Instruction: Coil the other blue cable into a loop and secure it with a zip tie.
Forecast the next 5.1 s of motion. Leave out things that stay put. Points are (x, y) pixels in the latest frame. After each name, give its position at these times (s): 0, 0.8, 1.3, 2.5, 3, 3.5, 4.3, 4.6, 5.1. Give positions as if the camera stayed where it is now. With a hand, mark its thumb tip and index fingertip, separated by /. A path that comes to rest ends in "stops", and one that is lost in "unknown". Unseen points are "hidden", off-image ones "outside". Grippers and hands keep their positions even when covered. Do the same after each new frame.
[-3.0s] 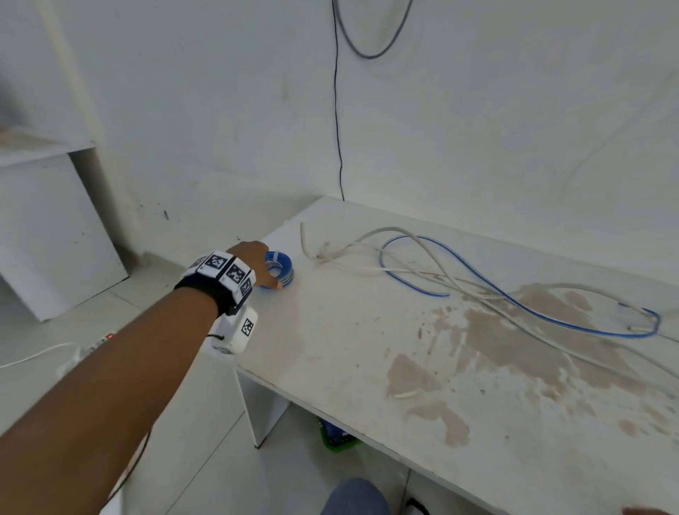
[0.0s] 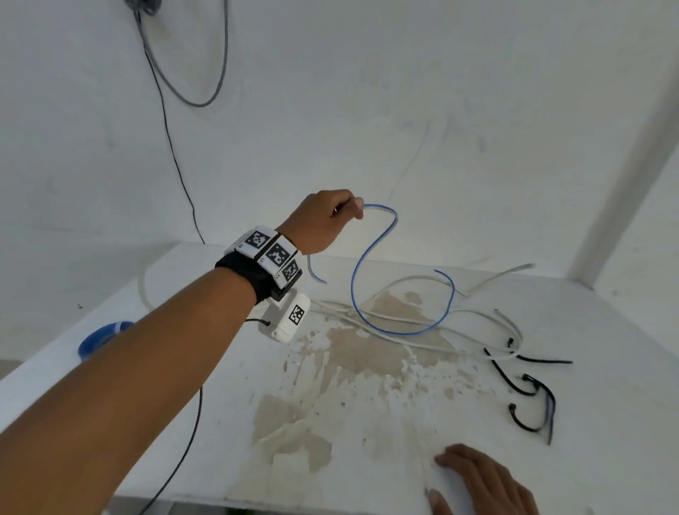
long blue cable: hidden (373, 297) (345, 271) (352, 304) (337, 268) (342, 270) (360, 313) (365, 313) (368, 303)

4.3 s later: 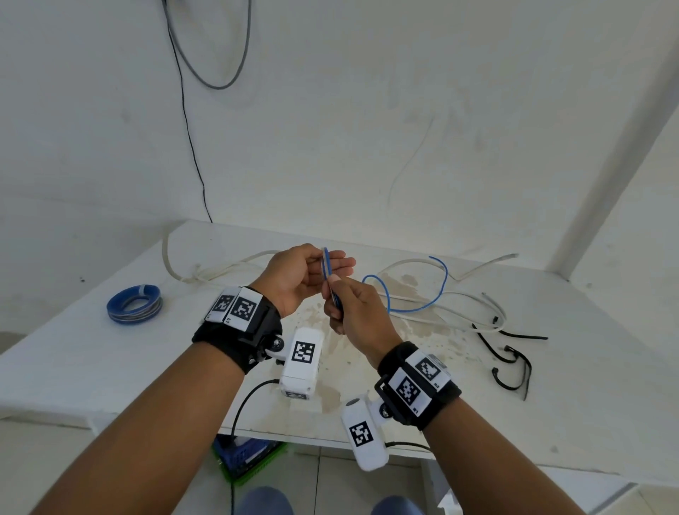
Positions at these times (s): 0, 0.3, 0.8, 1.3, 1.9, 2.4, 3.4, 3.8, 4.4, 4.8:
long blue cable: (373, 277) (377, 277) (380, 269) (346, 273) (345, 265) (336, 259) (324, 254) (323, 260) (332, 276) (335, 287)
left hand: (319, 254)/(343, 258) (322, 245)/(346, 251) (327, 244)/(343, 250) (330, 251)/(343, 264) (335, 264)/(339, 284) (313, 247)/(327, 262) (317, 238)/(334, 237) (311, 241)/(332, 240) (308, 250)/(327, 249) (319, 260)/(335, 271)
right hand: (335, 278)/(327, 300) (336, 279)/(329, 305) (347, 291)/(356, 315) (349, 294)/(368, 298) (352, 257)/(338, 260) (340, 260)/(336, 255) (332, 264)/(334, 275) (331, 269)/(329, 282) (341, 290)/(339, 304) (356, 287)/(360, 303)

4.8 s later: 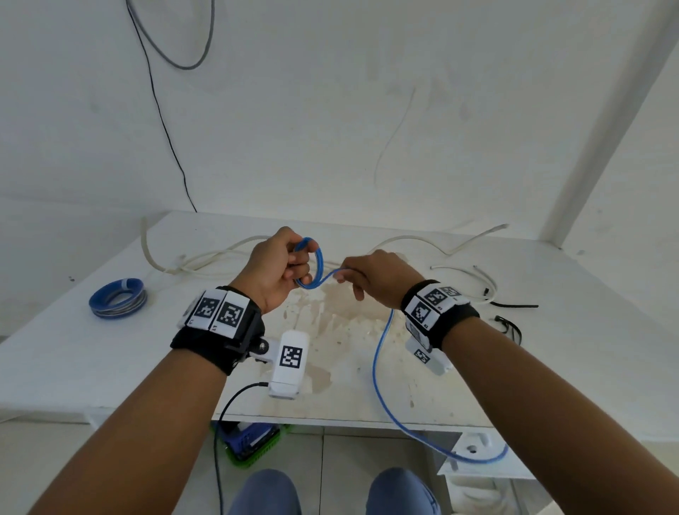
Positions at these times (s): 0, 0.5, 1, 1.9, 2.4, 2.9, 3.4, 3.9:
long blue cable: (318, 268) (315, 282) (374, 251) (287, 251) (275, 229) (276, 231) (286, 235) (297, 250)
left hand: (299, 241)/(316, 251) (311, 251)/(321, 277) (323, 272)/(311, 295) (275, 237)/(277, 251) (262, 222)/(279, 221) (253, 212)/(287, 211) (264, 210)/(298, 211) (275, 219)/(290, 229)
right hand: (340, 267)/(346, 283) (332, 267)/(328, 285) (341, 275)/(322, 278) (310, 274)/(300, 267) (302, 272)/(284, 260) (306, 271)/(295, 248) (309, 266)/(299, 264) (317, 279)/(316, 291)

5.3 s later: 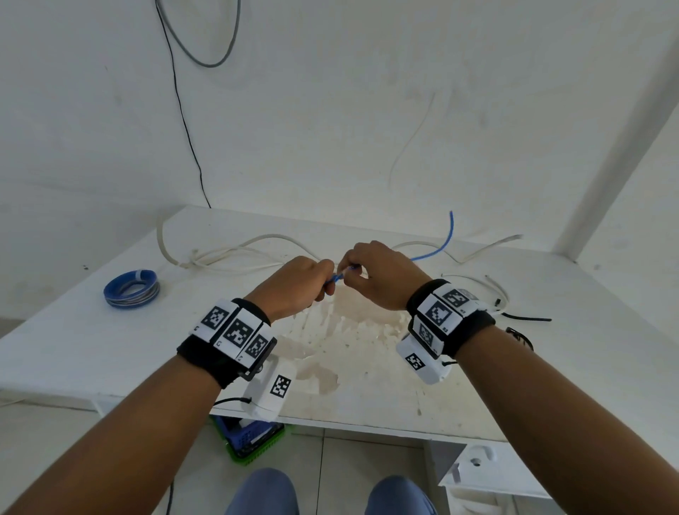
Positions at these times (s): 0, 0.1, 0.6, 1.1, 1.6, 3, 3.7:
long blue cable: (337, 277) (340, 271) (308, 250) (297, 250) (300, 254) (315, 267) (318, 286)
left hand: (325, 265)/(329, 295) (325, 265)/(330, 293) (303, 253)/(305, 267) (287, 233)/(311, 240) (283, 224)/(309, 239) (303, 235)/(302, 258) (312, 243)/(313, 277)
right hand: (346, 268)/(342, 275) (347, 263)/(338, 269) (331, 271)/(323, 260) (320, 273)/(308, 261) (311, 279)/(314, 276) (339, 263)/(329, 257) (337, 274)/(330, 275)

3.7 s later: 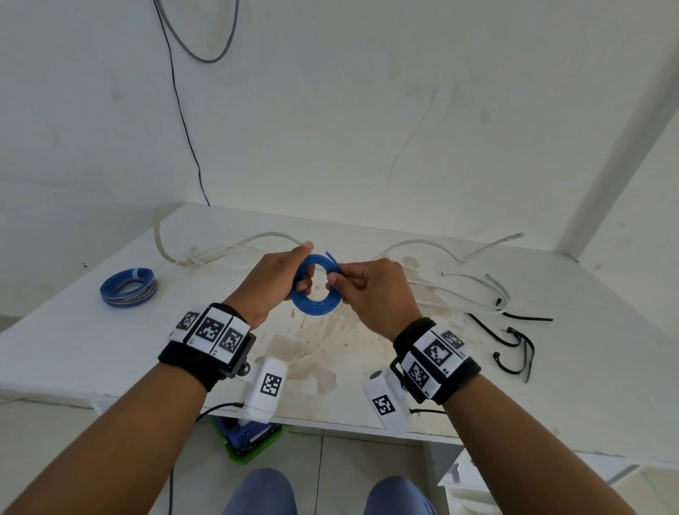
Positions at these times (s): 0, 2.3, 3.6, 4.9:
long blue cable: (316, 285) hidden (350, 309) (347, 317)
black zip tie: (513, 372) hidden (375, 272) (358, 297)

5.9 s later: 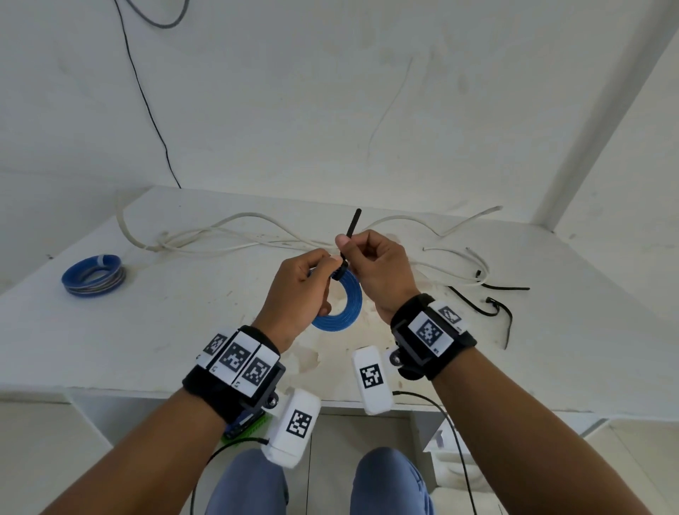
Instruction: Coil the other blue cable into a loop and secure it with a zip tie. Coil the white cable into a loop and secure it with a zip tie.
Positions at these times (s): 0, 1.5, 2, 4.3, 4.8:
long blue cable: (339, 303) hidden hidden (89, 271) (89, 271)
black zip tie: (349, 236) hidden hidden (110, 237) (110, 237)

